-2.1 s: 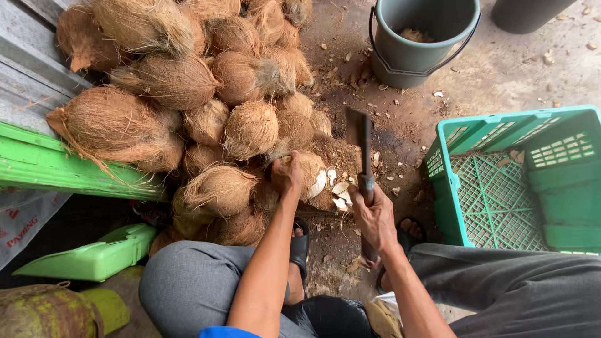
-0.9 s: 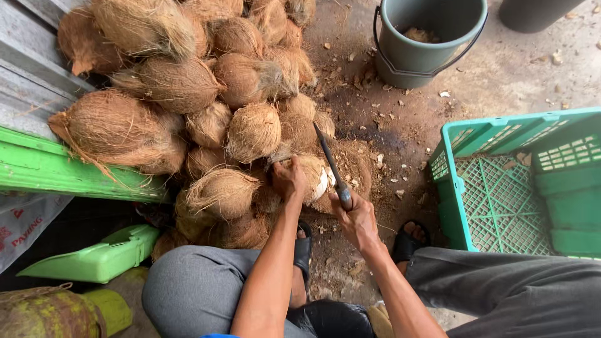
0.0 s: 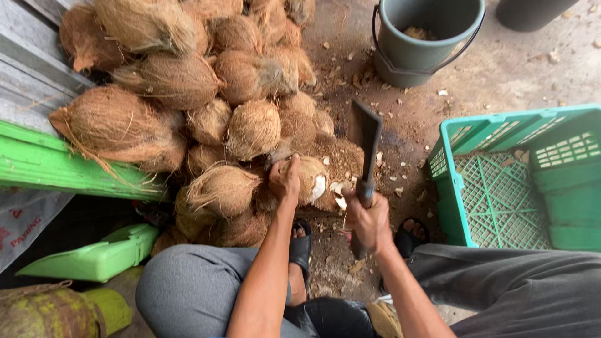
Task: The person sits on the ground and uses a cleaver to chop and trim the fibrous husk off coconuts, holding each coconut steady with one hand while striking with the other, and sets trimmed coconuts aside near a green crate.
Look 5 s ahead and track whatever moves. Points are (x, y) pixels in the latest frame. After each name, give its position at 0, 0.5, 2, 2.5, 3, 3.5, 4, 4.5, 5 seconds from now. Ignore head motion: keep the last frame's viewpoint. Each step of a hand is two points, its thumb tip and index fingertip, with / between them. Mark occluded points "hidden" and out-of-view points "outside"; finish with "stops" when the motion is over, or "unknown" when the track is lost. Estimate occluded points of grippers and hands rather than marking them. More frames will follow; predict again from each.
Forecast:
cleaver with dark handle: (368, 169) (345, 192) (342, 195) (339, 184) (347, 193) (359, 173) (337, 197) (333, 188) (351, 181)
left hand: (294, 153)/(287, 162) (296, 155)/(289, 164) (301, 164)/(288, 169) (299, 165)/(288, 171) (303, 161)/(283, 159) (299, 155)/(290, 163) (298, 151)/(289, 156) (292, 159)/(290, 164) (304, 161)/(303, 167)
right hand: (346, 196)/(351, 212) (338, 205)/(337, 219) (339, 213)/(340, 219) (336, 207)/(343, 224) (342, 212)/(348, 217) (344, 198)/(352, 214) (328, 210)/(344, 223) (329, 208)/(343, 221) (342, 204)/(348, 217)

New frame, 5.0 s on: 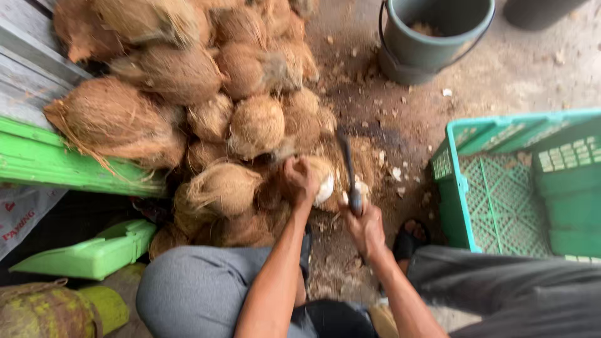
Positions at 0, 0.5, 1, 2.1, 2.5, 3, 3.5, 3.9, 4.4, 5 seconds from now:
cleaver with dark handle: (352, 180) (353, 176) (350, 192) (370, 177) (339, 194) (339, 195) (359, 184) (343, 195) (337, 194) (342, 195)
left hand: (305, 158)/(303, 164) (306, 158)/(297, 157) (304, 158)/(291, 157) (296, 154)/(283, 162) (300, 153)/(288, 163) (294, 154)/(285, 167) (296, 155)/(286, 164) stops
right hand: (343, 203)/(348, 216) (344, 204)/(355, 220) (342, 212)/(347, 221) (347, 200)/(351, 217) (333, 211)/(340, 226) (334, 215)/(342, 223) (342, 201)/(346, 216) (337, 208)/(335, 217) (334, 207)/(341, 220) (334, 211)/(339, 205)

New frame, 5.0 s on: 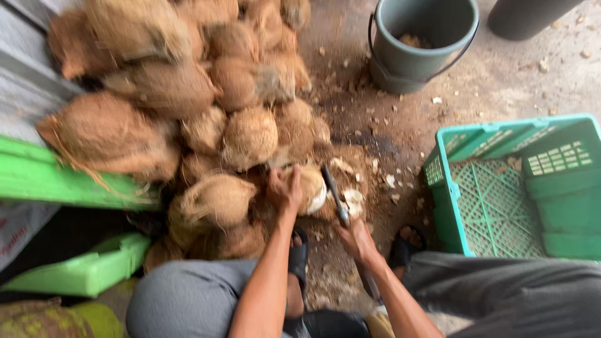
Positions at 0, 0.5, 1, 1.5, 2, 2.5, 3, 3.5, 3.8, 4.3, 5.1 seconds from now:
cleaver with dark handle: (338, 203) (340, 201) (356, 187) (370, 182) (358, 190) (332, 196) (338, 200) (353, 184) (337, 201) (342, 193) (341, 189)
left hand: (297, 163)/(285, 172) (304, 176)/(281, 172) (297, 178)/(285, 175) (292, 160)/(286, 176) (293, 162)/(285, 172) (292, 162)/(277, 165) (305, 171)/(282, 161) (294, 158)/(287, 165) (297, 158)/(282, 158) (294, 166)/(284, 166) (294, 162)/(284, 164)
right hand: (330, 219)/(335, 214) (332, 226)/(344, 236) (343, 210)/(354, 224) (345, 207)/(350, 223) (337, 202)/(343, 217) (323, 217)/(334, 233) (329, 225)/(337, 224) (347, 208)/(351, 210) (331, 220)/(325, 218) (332, 216)/(342, 232) (331, 215)/(336, 227)

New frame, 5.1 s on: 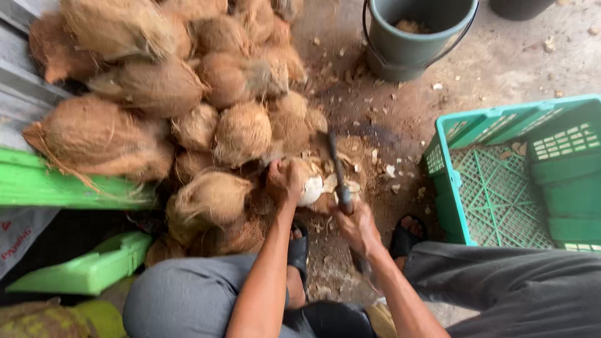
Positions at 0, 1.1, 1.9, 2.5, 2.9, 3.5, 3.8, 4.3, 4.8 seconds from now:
cleaver with dark handle: (340, 182) (337, 195) (338, 189) (346, 183) (350, 188) (358, 200) (385, 172) (373, 174) (340, 191)
left hand: (292, 156)/(283, 158) (296, 162)/(278, 162) (294, 159)/(272, 169) (288, 156)/(275, 171) (278, 156)/(279, 169) (287, 152)/(286, 161) (300, 152)/(294, 162) (299, 153)/(295, 163) (305, 149)/(296, 155)
right hand: (330, 209)/(336, 220) (330, 219)/(339, 230) (335, 210)/(343, 222) (342, 206)/(350, 209) (348, 206)/(354, 213) (351, 217)/(356, 225) (369, 193)/(373, 206) (348, 198)/(348, 209) (332, 205)/(340, 216)

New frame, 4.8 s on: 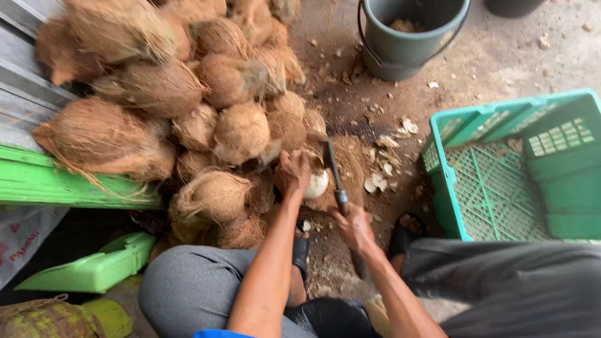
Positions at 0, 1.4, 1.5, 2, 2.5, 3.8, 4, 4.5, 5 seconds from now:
cleaver with dark handle: (339, 189) (352, 181) (336, 191) (337, 183) (333, 192) (334, 192) (349, 176) (344, 186) (329, 186)
left hand: (304, 149)/(295, 154) (303, 152)/(287, 156) (304, 148)/(289, 155) (298, 151)/(293, 159) (294, 156)/(290, 164) (292, 150)/(286, 151) (282, 148)/(287, 160) (286, 151)/(287, 166) (284, 153)/(288, 167)

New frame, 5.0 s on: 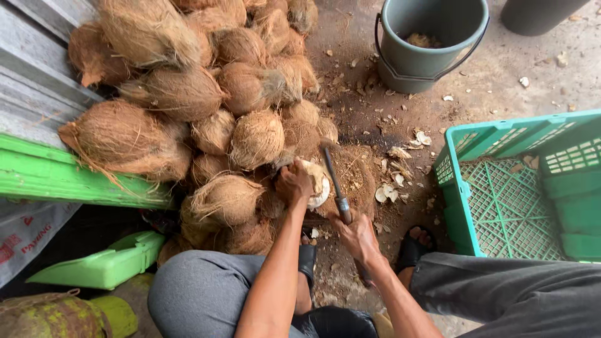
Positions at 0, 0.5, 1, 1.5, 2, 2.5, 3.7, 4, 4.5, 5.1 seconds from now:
cleaver with dark handle: (339, 194) (340, 195) (342, 206) (349, 196) (356, 185) (340, 201) (358, 198) (357, 190) (340, 201) (358, 182)
left hand: (295, 160)/(297, 173) (298, 161)/(287, 165) (312, 168)/(289, 170) (320, 184)/(288, 170) (302, 164)/(280, 175) (301, 164)/(275, 179) (298, 171)/(295, 179) (299, 154)/(299, 167) stops
right hand: (332, 215)/(343, 231) (336, 219)/(344, 230) (333, 222)/(342, 234) (344, 218)/(351, 220) (347, 212)/(346, 218) (338, 224)/(342, 232) (350, 218)/(357, 225) (344, 213)/(345, 219) (337, 214)/(339, 226) (340, 209)/(341, 221)

